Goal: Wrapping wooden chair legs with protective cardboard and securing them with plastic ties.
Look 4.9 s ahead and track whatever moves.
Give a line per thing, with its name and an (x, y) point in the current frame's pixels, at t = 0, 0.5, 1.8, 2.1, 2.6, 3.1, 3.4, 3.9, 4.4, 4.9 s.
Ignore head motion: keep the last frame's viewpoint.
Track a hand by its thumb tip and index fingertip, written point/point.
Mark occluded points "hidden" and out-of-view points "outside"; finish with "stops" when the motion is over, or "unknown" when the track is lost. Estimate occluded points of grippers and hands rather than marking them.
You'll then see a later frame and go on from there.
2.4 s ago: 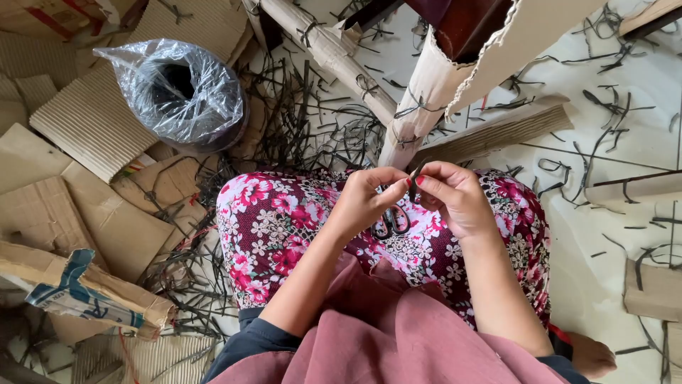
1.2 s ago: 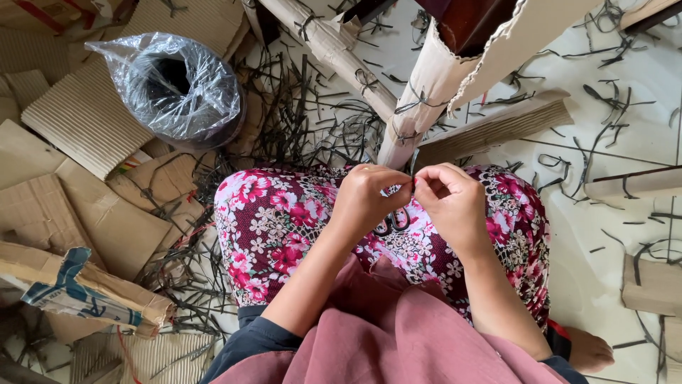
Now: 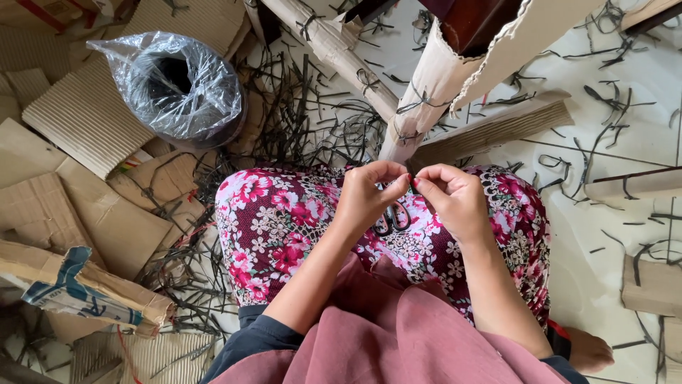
black plastic tie: (411, 181) (412, 179) (398, 184) (443, 170) (434, 177) (427, 182) (437, 168) (402, 159) hidden hidden
left hand: (410, 180)/(410, 175) (407, 183)/(408, 179) (360, 164)/(365, 162) (353, 154)/(352, 161) (364, 177)/(340, 160) (371, 166)/(377, 163) (359, 162)/(365, 156) (358, 165)/(359, 155) (365, 171)/(364, 157) (357, 165)/(358, 143)
right hand: (418, 181)/(416, 179) (418, 182)/(418, 176) (419, 211)/(434, 221) (472, 163)/(461, 162) (442, 184)/(437, 184) (465, 187)/(458, 182) (513, 172)/(510, 162) (445, 151)/(439, 151) (473, 146)/(466, 142) (463, 145)/(456, 143)

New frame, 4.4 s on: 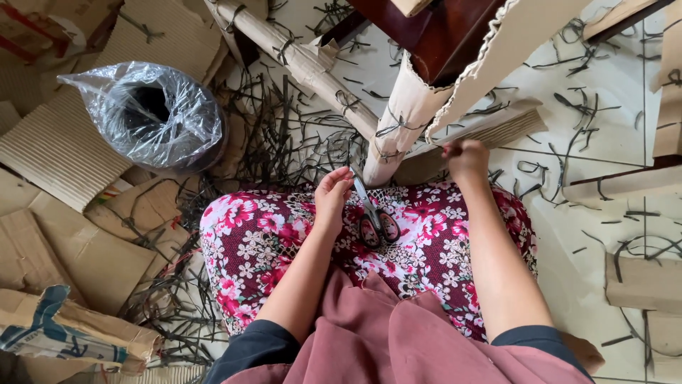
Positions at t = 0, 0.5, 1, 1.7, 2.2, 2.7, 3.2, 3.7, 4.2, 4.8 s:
left hand: (347, 183)/(345, 168) (339, 176)/(339, 155) (343, 173)/(335, 141) (347, 163)/(349, 165) (383, 206)/(380, 206) (384, 203)/(394, 190) (387, 199)/(393, 189) (373, 182)/(375, 176) (380, 191)/(384, 182) (371, 189)/(368, 195)
right hand: (451, 152)/(444, 148) (441, 151)/(435, 150) (409, 154)/(407, 155) (406, 157)/(415, 161) (406, 199)/(407, 205) (391, 209)/(395, 214) (387, 201)/(387, 195) (397, 193)/(382, 194) (400, 198)/(396, 196) (391, 198)/(386, 189)

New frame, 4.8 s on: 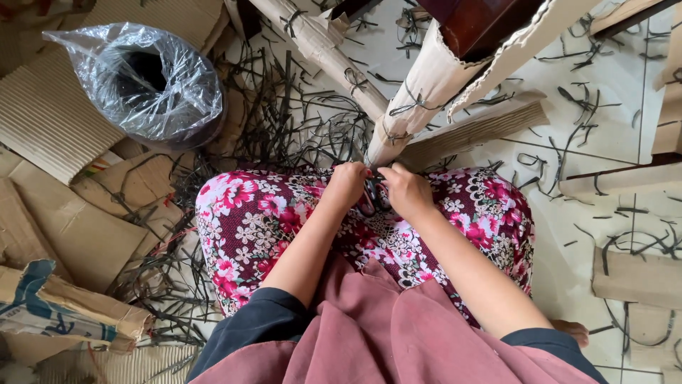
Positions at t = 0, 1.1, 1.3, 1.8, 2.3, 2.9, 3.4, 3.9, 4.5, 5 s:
black plastic tie: (373, 171) (371, 166) (372, 169) (373, 171) (391, 163) (385, 161) (377, 157) (377, 157) (377, 161) (372, 161)
left hand: (366, 171)/(363, 177) (368, 157)/(359, 180) (365, 156)/(364, 175) (356, 177)/(365, 180) (373, 167)/(382, 177) (386, 167)/(384, 171) (373, 157)/(371, 156) (374, 163)/(363, 158) (349, 151)/(356, 155) (356, 156)/(358, 159)
right hand: (386, 180)/(382, 170) (376, 179)/(372, 180) (383, 186)/(378, 183) (388, 174)/(385, 174) (411, 170)/(409, 172) (390, 177)/(385, 161) (387, 168)/(378, 171) (384, 171)/(379, 166) (400, 175)/(397, 172) (382, 196)/(380, 195)

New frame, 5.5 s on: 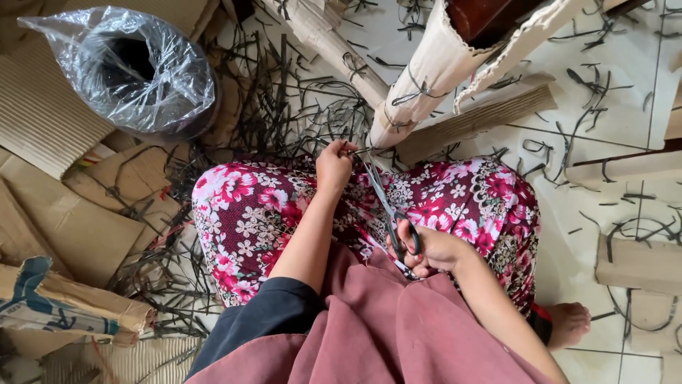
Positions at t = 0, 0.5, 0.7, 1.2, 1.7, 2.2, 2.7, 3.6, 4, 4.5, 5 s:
black-handled scissors: (389, 211) (385, 196) (384, 196) (385, 194) (384, 181) (387, 198) (376, 197) (352, 209) (362, 206) (376, 213) (391, 212)
bunch of black plastic tie offcuts: (295, 125) (295, 125) (295, 125) (295, 125) (295, 125) (310, 125) (231, 131) (214, 151) stops
left hand: (343, 153)/(356, 150) (352, 166)/(358, 159) (351, 166)/(357, 158) (349, 165)/(359, 157) (348, 170)/(365, 160) (357, 139)/(359, 121) (210, 135)/(221, 123) (330, 154)/(337, 129) (315, 150)/(315, 154) (318, 138)/(322, 116) (333, 155)/(335, 159)
right hand: (389, 213)/(404, 244) (388, 189)/(387, 221) (393, 188)/(386, 221) (394, 186)/(385, 218) (392, 166)/(378, 208) (384, 203)/(390, 225) (375, 207)/(383, 225) (357, 220)/(376, 228) (366, 220)/(386, 232) (385, 226)/(407, 234) (397, 229)/(418, 238)

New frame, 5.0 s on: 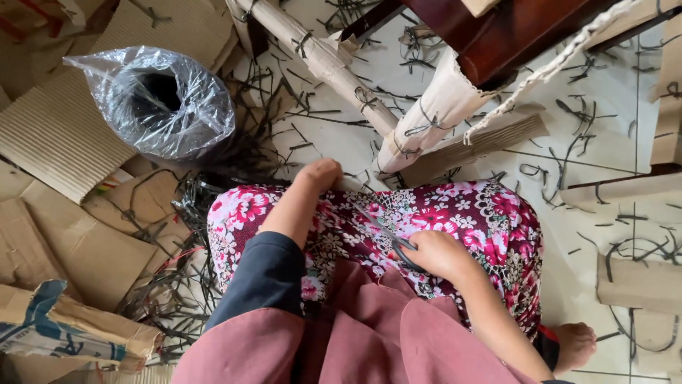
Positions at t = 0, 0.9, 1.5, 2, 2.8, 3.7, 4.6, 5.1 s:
black-handled scissors: (393, 239) (427, 181) hidden hidden (413, 188) (413, 188) hidden hidden
dark wooden chair partly wrapped in cardboard: (464, 58) (453, 39) (443, 35) (429, 32) (478, 16) (478, 70) (357, 64) (357, 64)
long corrugated cardboard strip: (476, 144) (476, 144) (476, 144) (476, 144) (476, 144) (476, 144) (476, 144) (491, 183)
left hand: (335, 179)/(337, 183) (386, 160)/(377, 140) (374, 160)/(369, 147) (357, 153)/(351, 142) (370, 187)/(364, 172) (321, 99)/(324, 92) (395, 225)/(388, 207) (368, 210)/(377, 183)
right hand: (399, 256)/(420, 264) (421, 180)/(420, 181) (383, 167)/(392, 157) (378, 166)/(380, 164) (539, 62)/(520, 53) (497, 148)/(510, 170) (378, 163)/(374, 153) (411, 202)/(406, 200)

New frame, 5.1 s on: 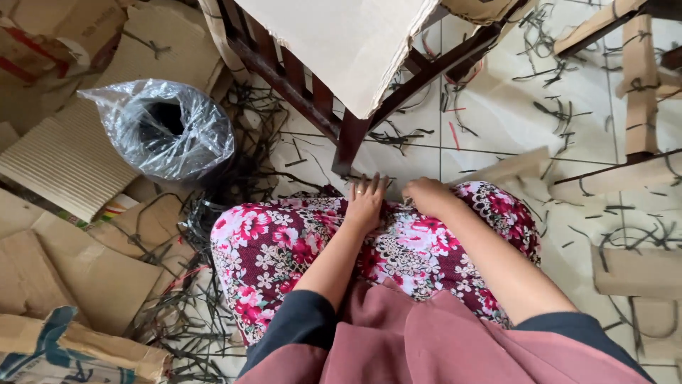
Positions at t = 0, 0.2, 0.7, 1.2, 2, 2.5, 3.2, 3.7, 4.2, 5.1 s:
long corrugated cardboard strip: (490, 174) (475, 169) (480, 124) (432, 102) (353, 146) (345, 141) (354, 125) stops
black plastic tie: hidden hidden (321, 181) (312, 181) (310, 183) (311, 180) (324, 187) (275, 185) (339, 182) (357, 185)
short black plastic tie: hidden hidden hidden hidden hidden hidden (397, 145) (417, 151) (477, 141) hidden
left hand: (373, 209)/(380, 182) (373, 213)/(374, 208) (366, 184)/(372, 164) (350, 196)/(352, 197) (357, 212)/(362, 213) (356, 212)/(353, 208) (314, 179)/(316, 173) (285, 191)/(283, 182) (341, 184)/(336, 167) (368, 197)/(381, 202)
right hand: (414, 199)/(409, 198) (424, 179)/(410, 180) (504, 109)/(507, 92) (498, 76)/(502, 46) (328, 123)/(364, 100) (337, 137)/(375, 96) (389, 155)/(401, 141) (423, 148)/(418, 150) (495, 122)/(491, 119) (422, 181)/(421, 177)

